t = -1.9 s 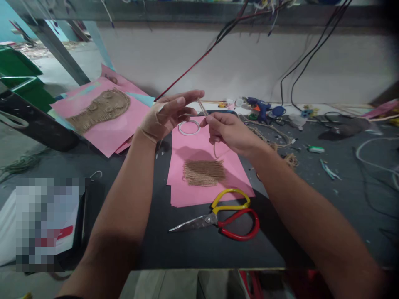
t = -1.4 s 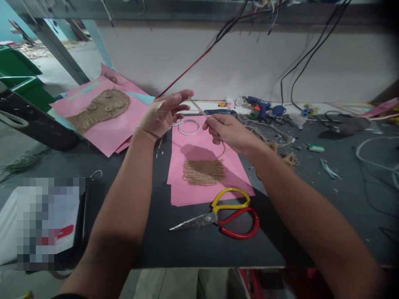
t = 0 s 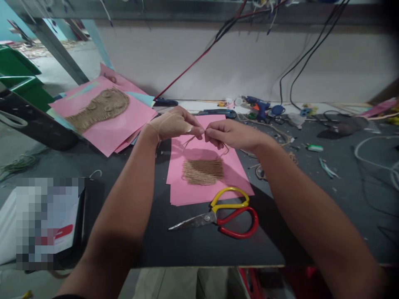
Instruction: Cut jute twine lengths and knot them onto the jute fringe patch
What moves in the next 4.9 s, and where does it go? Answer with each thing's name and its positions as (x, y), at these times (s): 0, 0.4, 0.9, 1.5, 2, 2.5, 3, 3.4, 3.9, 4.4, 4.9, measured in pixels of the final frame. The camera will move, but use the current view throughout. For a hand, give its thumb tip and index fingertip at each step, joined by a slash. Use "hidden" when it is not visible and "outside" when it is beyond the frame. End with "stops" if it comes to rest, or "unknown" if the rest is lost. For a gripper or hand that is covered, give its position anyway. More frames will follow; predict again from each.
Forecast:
scissors with red and yellow handles: (218, 216) (218, 216) (216, 215) (229, 213) (224, 170) (218, 162) (219, 165) (220, 165) (219, 165) (219, 167) (227, 162)
long jute twine strand: (226, 150) (222, 155) (224, 152) (220, 153) (234, 149) (232, 148) (235, 148) (236, 148) (235, 148) (234, 148) (230, 147)
left hand: (197, 135)/(201, 133) (200, 140)/(200, 141) (197, 142)/(197, 145) (193, 138)/(191, 141) (192, 134)/(191, 136) (192, 136)/(193, 139) (197, 139)/(199, 142) (198, 139)/(200, 141) (198, 139)/(201, 141) (199, 140)/(201, 142) (188, 139)/(189, 139)
right hand: (205, 133)/(209, 143) (210, 139)/(211, 138) (242, 220)/(221, 207) (251, 232)/(241, 222) (246, 168)/(222, 194) (229, 162)/(216, 178) (222, 169)/(219, 176) (218, 169)/(219, 178) (216, 171)/(219, 179) (212, 176)/(218, 181) (217, 174)/(225, 173)

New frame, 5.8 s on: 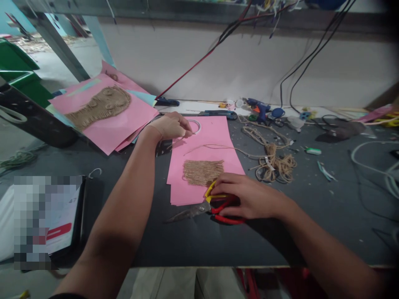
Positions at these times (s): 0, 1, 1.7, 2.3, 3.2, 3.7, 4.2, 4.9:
long jute twine strand: (229, 148) (250, 157) (255, 157) (255, 158) (227, 160) (229, 153) stops
short cut length of jute twine: (178, 143) (178, 144) (181, 138) (180, 141) (202, 124) (202, 132) (202, 134) (199, 136)
left hand: (189, 137)/(191, 136) (190, 138)/(192, 138) (193, 135)/(195, 131) (188, 138)/(190, 137) (205, 110)/(204, 111) (207, 117)/(208, 113) (209, 119)/(210, 119) (208, 127)/(210, 126)
right hand: (222, 215)/(211, 199) (198, 150)/(196, 151) (202, 149)/(200, 147) (203, 147)/(200, 147) (212, 115)/(211, 118) (208, 123)/(209, 127) (208, 128)/(208, 133) (207, 132)/(209, 137)

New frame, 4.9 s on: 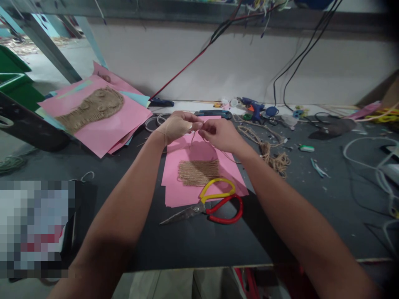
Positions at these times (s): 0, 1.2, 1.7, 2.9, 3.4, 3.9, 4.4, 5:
short cut length of jute twine: (193, 136) (194, 135) (195, 134) (197, 126) (198, 123) (198, 130) stops
left hand: (202, 127)/(203, 126) (201, 127)/(202, 127) (203, 125)/(202, 125) (198, 111)/(200, 116) (197, 113)/(196, 108) (198, 135)/(199, 126) (199, 131)/(200, 130) (196, 132)/(196, 132)
right hand: (201, 132)/(203, 137) (199, 130)/(202, 136) (200, 130)/(202, 135) (198, 118)/(199, 130) (200, 119)/(202, 130) (202, 127)/(201, 138) (200, 129)/(201, 139) (208, 131)/(207, 129)

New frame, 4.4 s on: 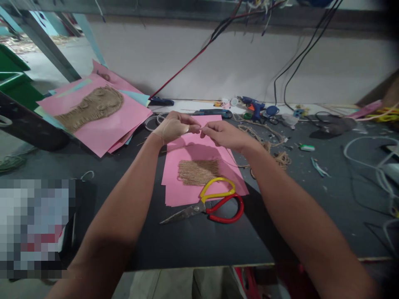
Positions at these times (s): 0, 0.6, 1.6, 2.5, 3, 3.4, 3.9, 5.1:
scissors with red and yellow handles: (206, 205) (206, 205) (206, 205) (206, 205) (206, 205) (206, 205) (206, 205) (198, 210)
long jute twine strand: (221, 153) (229, 154) (236, 155) (234, 156) (233, 155) (234, 155) (237, 156) (228, 149)
short cut length of jute twine: (199, 130) (200, 131) (197, 139) (194, 139) (199, 139) (199, 139) (200, 141) hidden
left hand: (199, 130)/(200, 129) (196, 131)/(196, 131) (190, 139)/(190, 140) (191, 140)/(193, 138) (200, 142)/(200, 143) (198, 144)/(199, 145) (199, 144)/(199, 145) (195, 142)/(196, 143)
right hand: (200, 129)/(201, 139) (208, 130)/(207, 128) (206, 141)/(206, 140) (205, 141)/(205, 141) (204, 140)/(204, 141) (205, 141)/(204, 141) (216, 142)/(215, 137) (206, 215)/(199, 217)

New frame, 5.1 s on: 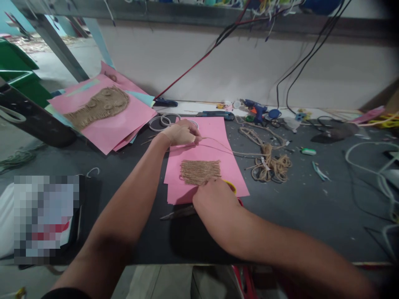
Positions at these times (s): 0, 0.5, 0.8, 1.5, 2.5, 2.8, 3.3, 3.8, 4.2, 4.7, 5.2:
scissors with red and yellow handles: (199, 208) (219, 196) (235, 139) (222, 152) stops
long jute twine strand: (229, 150) (224, 148) (218, 144) (210, 143) (229, 146) (230, 146) (230, 146) (236, 146) stops
left hand: (198, 143)/(199, 143) (198, 139)/(197, 141) (195, 137)/(195, 141) (194, 131)/(194, 134) (198, 135)/(197, 138) (198, 135)/(196, 139) (198, 134)/(196, 138) (199, 133)/(197, 137) (199, 133)/(196, 137) (199, 135)/(197, 139) (199, 135)/(199, 139)
right hand: (207, 214)/(200, 215) (238, 205)/(233, 202) (239, 143)/(227, 151) (230, 150)/(219, 165) (222, 153)/(221, 165) (220, 153)/(220, 165) (218, 155)/(220, 166) (218, 159)/(224, 171) (221, 154)/(220, 167) (221, 154)/(221, 170) (221, 152)/(225, 170)

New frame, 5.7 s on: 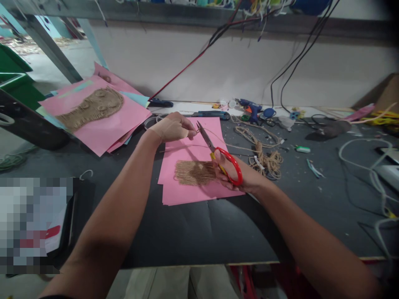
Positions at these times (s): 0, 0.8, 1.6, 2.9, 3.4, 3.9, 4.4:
scissors with red and yellow handles: (214, 152) (231, 143) (200, 197) (190, 211) (196, 217) stops
long jute twine strand: (228, 145) (219, 152) (219, 152) (219, 152) (219, 152) (219, 152) (208, 148)
short cut length of jute twine: hidden (184, 138) (174, 140) (176, 141) (176, 142) (179, 144) (191, 144)
left hand: (193, 135)/(192, 138) (184, 141)/(186, 140) (180, 139)/(181, 137) (179, 137)/(186, 134) (182, 137)/(185, 135) (184, 135)/(185, 132) (193, 134)/(195, 132)
right hand: (215, 151)/(220, 172) (223, 143)/(224, 154) (208, 205)/(205, 197) (202, 221)/(194, 210) (192, 213)/(197, 210) (211, 158)/(210, 159) (215, 152)/(212, 161)

